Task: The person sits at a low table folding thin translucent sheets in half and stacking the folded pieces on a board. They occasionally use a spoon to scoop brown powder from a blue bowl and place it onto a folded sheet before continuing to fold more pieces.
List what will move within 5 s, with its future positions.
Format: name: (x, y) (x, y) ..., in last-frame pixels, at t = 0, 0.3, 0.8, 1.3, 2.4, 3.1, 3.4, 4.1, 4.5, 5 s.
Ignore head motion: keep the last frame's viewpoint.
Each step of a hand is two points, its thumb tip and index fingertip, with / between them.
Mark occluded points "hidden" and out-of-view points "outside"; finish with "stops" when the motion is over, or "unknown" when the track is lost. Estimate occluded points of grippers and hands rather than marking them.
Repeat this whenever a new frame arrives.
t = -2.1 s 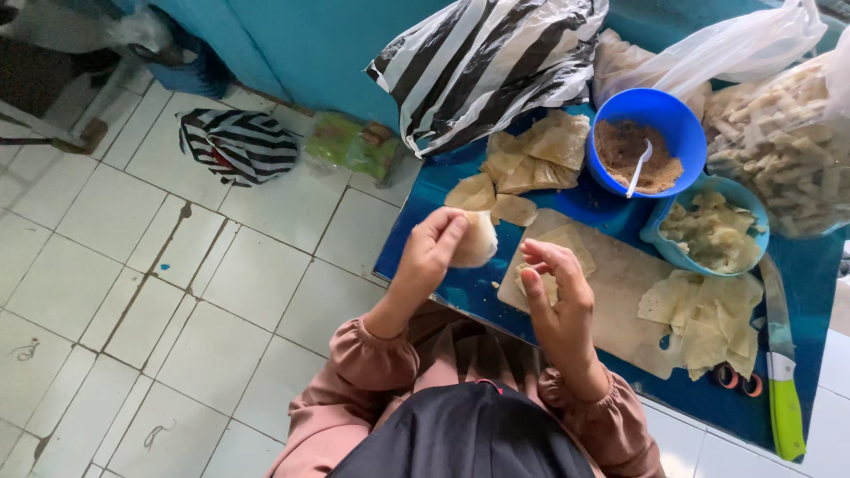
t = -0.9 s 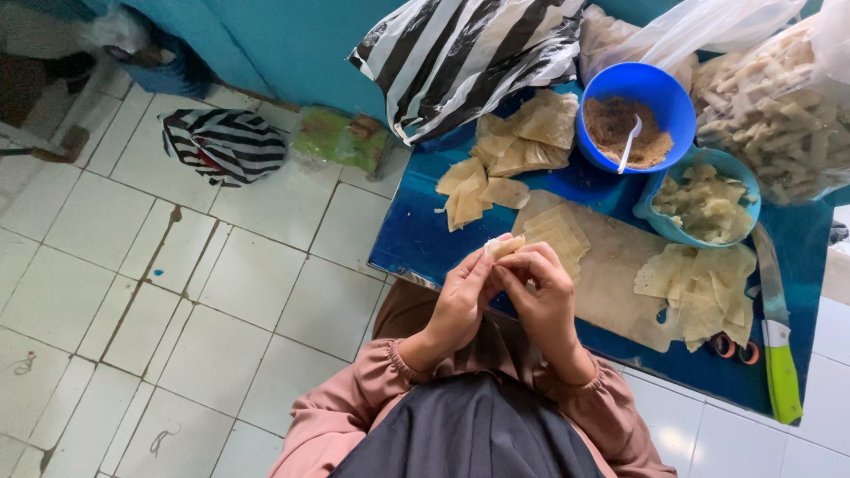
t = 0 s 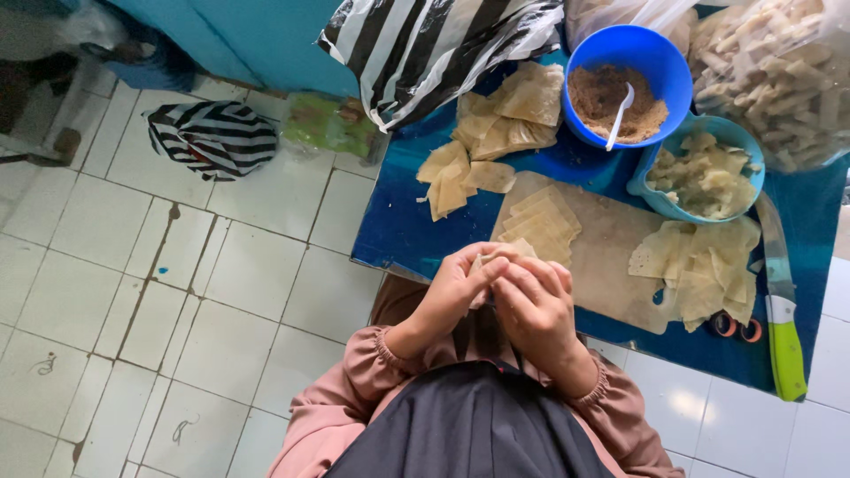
thin translucent pastry sheet: (494, 262) (487, 267) (493, 251) (510, 254) (531, 288) (516, 310) (532, 285) stops
thin translucent pastry sheet: (513, 254) (520, 271) (535, 255) hidden (533, 249) (533, 249) (533, 249) hidden hidden hidden
left hand: (500, 259)/(511, 254) (507, 263)/(514, 263) (517, 246)/(510, 225) (495, 250)/(497, 220) (516, 277)/(515, 270) (515, 295)/(527, 291) (522, 277)/(521, 261) (513, 254)/(508, 248) (505, 250)/(502, 243) (497, 253)/(494, 242)
right hand: (501, 286)/(500, 277) (542, 276)/(540, 261) (546, 252)/(559, 238) (521, 269)/(526, 258) (555, 284)/(552, 282) (537, 296)/(534, 280) (550, 279)/(556, 275) (669, 214)/(686, 192) (654, 195)/(659, 184) (653, 220)/(649, 195)

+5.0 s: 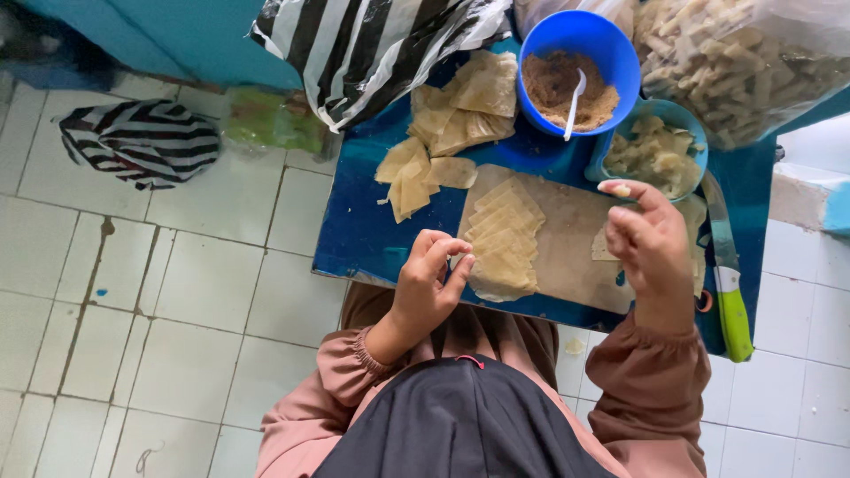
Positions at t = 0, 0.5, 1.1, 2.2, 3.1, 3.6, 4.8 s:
left hand: (470, 259)/(467, 249) (476, 254)/(471, 247) (469, 251)/(464, 243) (490, 212)/(485, 203) (485, 211)/(476, 188) (488, 212)/(481, 184) (475, 225)/(474, 195)
right hand: (614, 213)/(608, 189) (529, 285)/(498, 238) (533, 263)/(490, 240) (568, 220)/(536, 187) (553, 214)/(498, 200) (545, 194)/(514, 167) (541, 224)/(517, 201)

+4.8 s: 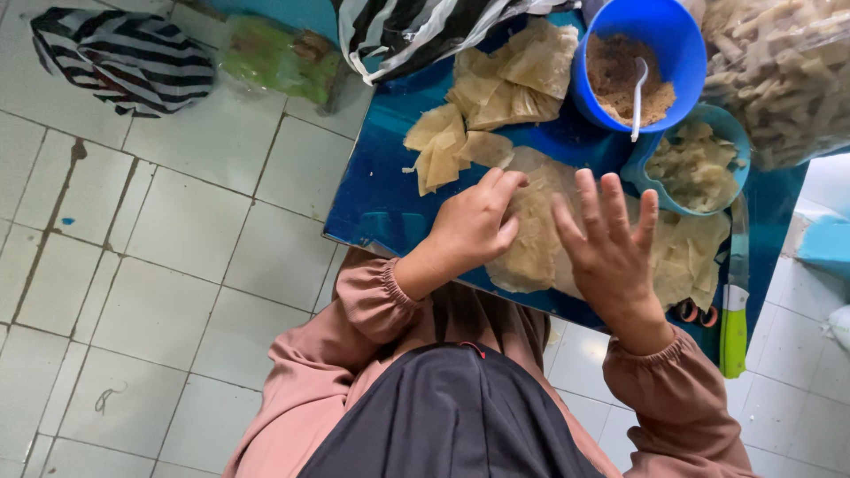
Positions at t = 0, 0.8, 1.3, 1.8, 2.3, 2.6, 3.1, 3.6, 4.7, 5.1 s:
white plastic spoon: (637, 97) (637, 97) (637, 97) (637, 97) (637, 97) (637, 97) (637, 97) (637, 97) (612, 96) (648, 62)
thin translucent pastry sheet: (522, 268) (522, 268) (522, 268) (522, 268) (522, 268) (522, 268) (522, 268) (514, 259) (595, 246) (604, 250)
left hand: (514, 216)/(520, 184) (514, 224)/(524, 199) (511, 235)/(519, 210) (499, 248)/(506, 225) (522, 278)/(534, 243) (527, 279)/(532, 247) (519, 263)/(529, 238) (520, 263)/(534, 238) (601, 252)/(613, 242) (612, 260)/(626, 241)
right hand: (580, 225)/(560, 197) (589, 216)/(578, 183) (574, 241)/(548, 199) (636, 243)/(644, 203) (573, 314)/(537, 283) (594, 327)/(580, 309) (510, 334)/(514, 319) (571, 293)/(605, 247) (668, 162)/(674, 135) (731, 73)/(741, 54)

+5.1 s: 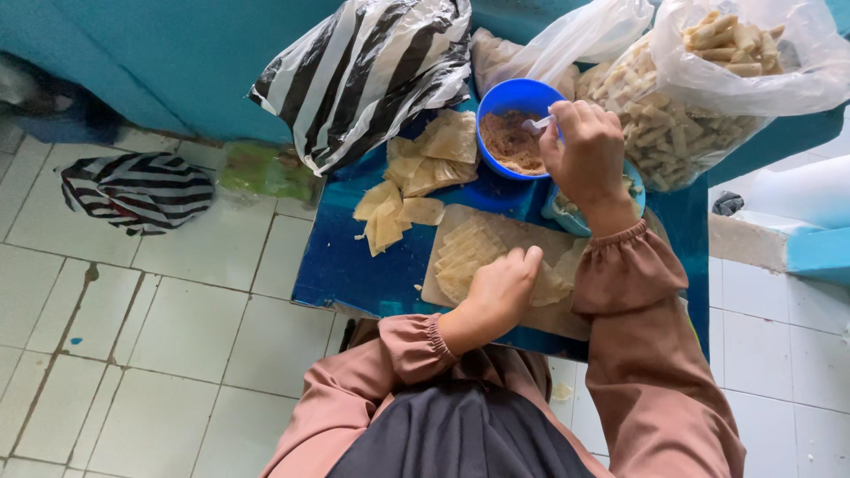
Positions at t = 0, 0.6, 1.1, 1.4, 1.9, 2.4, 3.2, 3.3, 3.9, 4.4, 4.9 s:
white plastic spoon: (539, 125) (540, 139) (549, 111) (552, 105) (576, 125) (578, 137) (581, 300) (577, 309) (585, 265) (547, 152) (547, 152)
left hand: (527, 282)/(532, 263) (529, 275)/(533, 266) (527, 277)/(533, 267) (527, 279)/(534, 267) (517, 282)/(526, 266) (519, 295)/(533, 273) (519, 289)/(530, 260) (519, 289)/(529, 258) (534, 286)/(539, 258) (525, 295)/(537, 276) (522, 295)/(527, 284)
right hand: (550, 125)/(549, 111) (549, 128)/(550, 128) (564, 103)/(568, 100) (565, 70)/(560, 78) (617, 89)/(602, 101) (626, 108)/(611, 118) (641, 308)/(622, 301) (624, 328)/(613, 312) (605, 306)/(614, 300) (595, 207)/(598, 200) (565, 290)/(575, 283)

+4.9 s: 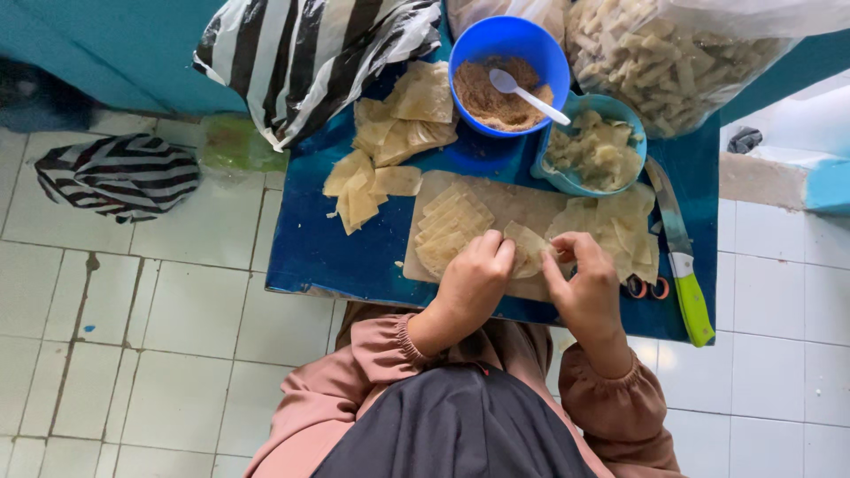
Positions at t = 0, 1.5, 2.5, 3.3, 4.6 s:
left hand: (502, 263)/(506, 251) (511, 264)/(515, 257) (514, 270)/(521, 253) (506, 257)/(513, 241) (393, 234)/(389, 229)
right hand: (547, 254)/(558, 246) (533, 258)/(538, 252) (524, 271)/(525, 260) (520, 266)/(522, 251) unknown

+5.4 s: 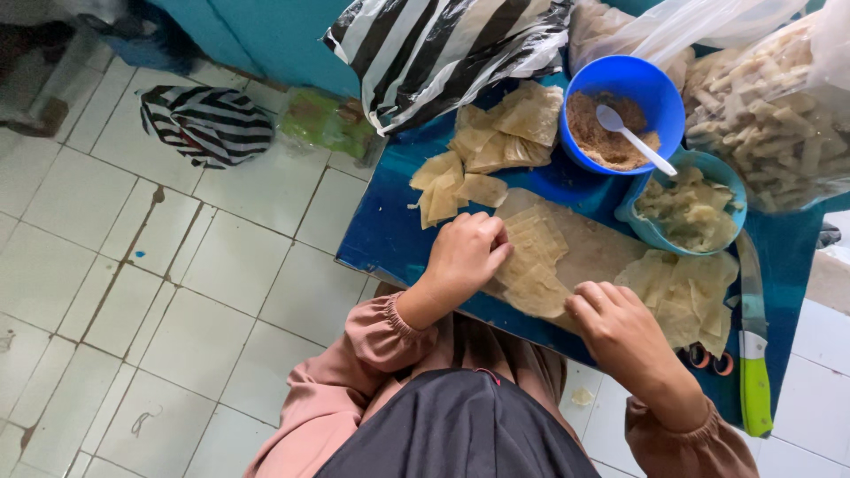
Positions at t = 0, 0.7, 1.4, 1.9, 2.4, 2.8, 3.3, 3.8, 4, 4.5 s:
white plastic spoon: (634, 138) (634, 138) (622, 113) (661, 127) (637, 304) (602, 345) (585, 350) (604, 337) (650, 273) (607, 150)
thin translucent pastry sheet: (541, 293) (569, 309) (568, 307) (571, 317) (563, 322) (567, 330) (557, 328) (554, 325) (551, 322) (543, 309)
left hand: (510, 249)/(497, 245) (544, 304)/(543, 294) (541, 303)/(541, 297) (550, 307)/(553, 300) (540, 305)/(551, 286) (539, 317)/(552, 297) (536, 317)/(543, 297) (536, 317)/(539, 297) (537, 312)/(540, 300) (525, 305)/(527, 300)
right hand: (580, 323)/(571, 308) (670, 228)/(682, 215) (638, 100)/(624, 101) (711, 128)/(688, 123) (694, 323)/(665, 307) (634, 379)/(624, 357) (604, 387)/(601, 373) (634, 363)/(625, 348) (684, 300)/(678, 292) (641, 238)/(649, 235)

